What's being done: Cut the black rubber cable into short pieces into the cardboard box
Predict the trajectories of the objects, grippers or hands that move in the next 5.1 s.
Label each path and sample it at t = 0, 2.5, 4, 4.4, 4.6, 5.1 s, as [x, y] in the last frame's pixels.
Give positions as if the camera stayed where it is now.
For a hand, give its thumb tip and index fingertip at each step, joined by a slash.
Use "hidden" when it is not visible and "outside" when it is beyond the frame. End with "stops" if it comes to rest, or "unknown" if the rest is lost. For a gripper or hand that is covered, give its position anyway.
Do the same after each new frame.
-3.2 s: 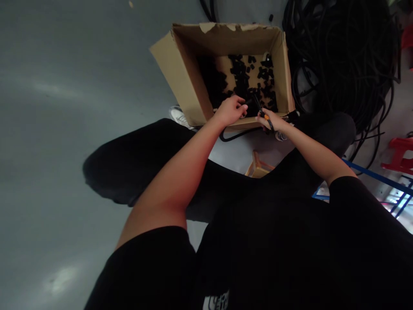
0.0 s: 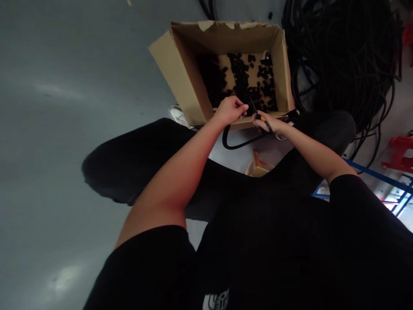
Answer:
right hand: [250, 124]/[253, 121] [243, 117]/[253, 119] [247, 116]/[256, 117] [251, 121]/[252, 119] [250, 123]/[252, 121] [244, 118]/[253, 121]

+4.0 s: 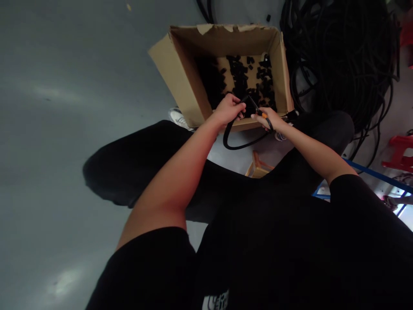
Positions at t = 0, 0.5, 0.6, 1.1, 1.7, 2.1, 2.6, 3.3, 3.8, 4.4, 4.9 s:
black and orange scissors: [261, 113] [260, 115] [257, 119] [258, 116] [255, 120] [256, 119] [258, 115] [256, 119] [260, 115] [259, 117] [257, 119]
left hand: [245, 107]/[241, 103] [242, 109]/[241, 104] [244, 111]/[240, 104] [244, 112]/[242, 111] [247, 111]/[244, 115] [248, 113]/[245, 117] [245, 114]/[242, 109] [245, 113]/[246, 114] [243, 114]/[240, 109] [236, 112]/[238, 111] [241, 111]/[240, 111]
right hand: [246, 117]/[256, 118] [250, 122]/[251, 120] [249, 124]/[251, 122] [243, 119]/[253, 122] [248, 126]/[249, 124] [249, 125]/[249, 124] [242, 117]/[252, 121] [246, 125]/[250, 124] [241, 119]/[254, 120] [243, 122]/[255, 124] [245, 126]/[252, 124]

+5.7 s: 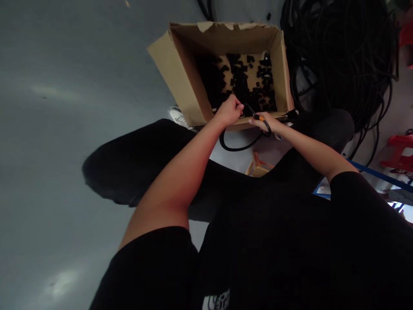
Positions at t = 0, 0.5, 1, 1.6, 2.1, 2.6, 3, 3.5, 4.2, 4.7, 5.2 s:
black and orange scissors: [258, 118] [257, 118] [259, 118] [263, 108] [271, 98] [259, 113] [258, 116] [256, 117] [256, 116] [258, 115] [256, 118]
black rubber cable: [224, 146] [228, 142] [226, 143] [229, 138] [228, 136] [227, 143] [224, 144] [227, 146] [227, 146] [224, 142] [229, 145]
left hand: [241, 108]/[243, 107] [248, 112]/[242, 105] [245, 110]/[239, 103] [254, 122]/[249, 114] [249, 111]/[240, 109] [245, 109]/[243, 113] [239, 110]/[240, 111] [244, 110]/[244, 117] [246, 108]/[246, 116] [240, 110]/[242, 107] [246, 111]/[244, 106]

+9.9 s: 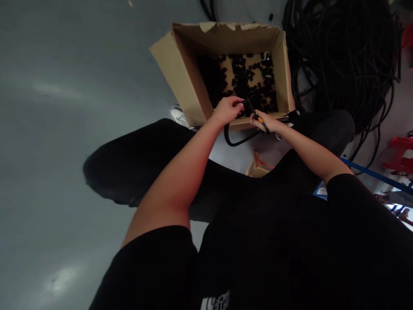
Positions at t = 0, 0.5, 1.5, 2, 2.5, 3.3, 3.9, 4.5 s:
black and orange scissors: [257, 117] [258, 114] [264, 107] [259, 114] [259, 113] [257, 115] [260, 110] [263, 111]
right hand: [248, 122]/[252, 120] [248, 120]/[256, 119] [251, 112]/[253, 105] [252, 122]/[248, 115] [250, 122]/[248, 116] [250, 123]/[249, 119] [243, 114]/[252, 115] [254, 116]/[253, 109]

